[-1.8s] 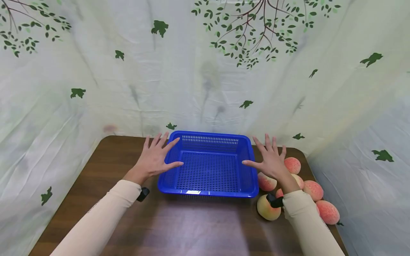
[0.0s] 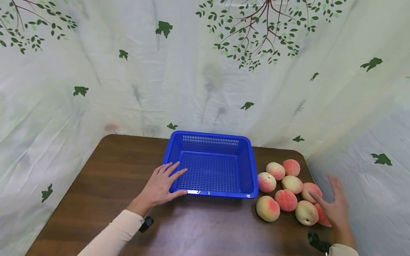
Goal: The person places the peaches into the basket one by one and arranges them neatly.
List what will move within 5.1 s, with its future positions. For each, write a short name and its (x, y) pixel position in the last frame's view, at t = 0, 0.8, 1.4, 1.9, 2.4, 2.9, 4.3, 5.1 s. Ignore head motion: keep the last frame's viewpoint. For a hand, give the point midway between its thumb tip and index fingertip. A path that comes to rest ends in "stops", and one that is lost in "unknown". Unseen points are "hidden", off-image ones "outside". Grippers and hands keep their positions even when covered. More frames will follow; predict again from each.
pink-red peach: (324, 215) (324, 215) (324, 215) (324, 215) (325, 213) (325, 212) (332, 209) (307, 180)
left hand: (181, 181) (182, 190) stops
right hand: (315, 183) (326, 205) (322, 209) (322, 209) (321, 209) (321, 209) (332, 207) (305, 177)

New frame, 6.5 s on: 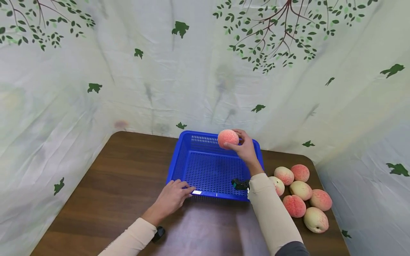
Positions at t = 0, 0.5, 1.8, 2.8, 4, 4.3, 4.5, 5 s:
pink-red peach: (228, 139) (215, 141) (197, 152) stops
right hand: (222, 137) (208, 139) (191, 151) (191, 151) (203, 140) (216, 142) (226, 147) (265, 161)

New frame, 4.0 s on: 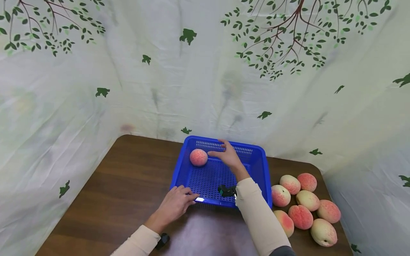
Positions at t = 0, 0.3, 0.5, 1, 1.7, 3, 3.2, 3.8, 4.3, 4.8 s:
pale cream peach: (324, 233) (324, 233) (324, 233) (324, 233) (324, 233) (325, 233) (325, 233) (324, 232) (331, 226) (315, 203)
right hand: (208, 146) (221, 149) (231, 154) (271, 169) (320, 201) (319, 225) (321, 228) (320, 227) (328, 223) (312, 202)

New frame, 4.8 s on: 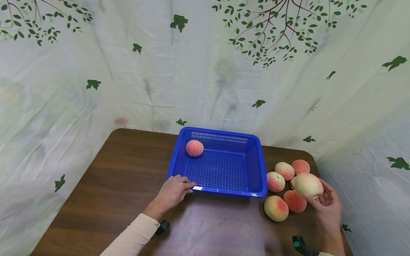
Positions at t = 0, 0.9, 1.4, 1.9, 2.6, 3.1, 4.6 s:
pale cream peach: (308, 186) (249, 146) (227, 139) (215, 146) (212, 150) stops
right hand: (306, 186) (245, 145) (224, 138) (211, 146) (208, 149) stops

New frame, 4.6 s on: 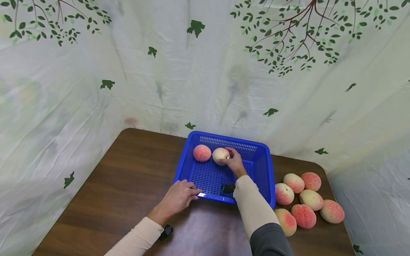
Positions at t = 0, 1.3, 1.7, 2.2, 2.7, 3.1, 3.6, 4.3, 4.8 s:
right hand: (216, 154) (214, 154) (215, 153) (216, 153) (224, 152) (236, 155) (262, 167) (288, 203) (289, 221)

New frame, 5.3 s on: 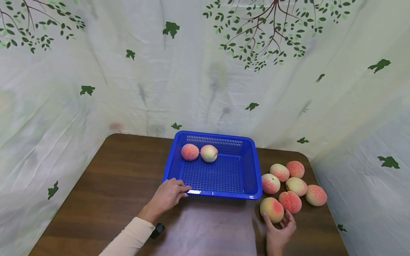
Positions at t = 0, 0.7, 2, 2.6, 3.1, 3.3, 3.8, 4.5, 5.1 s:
yellow peach with red blush: (272, 210) (271, 209) (277, 191) (258, 157) (242, 143) (238, 142) (233, 145) (230, 151) (228, 154)
right hand: (270, 210) (265, 207) (274, 191) (256, 155) (240, 141) (235, 140) (230, 144) (226, 150) (224, 154)

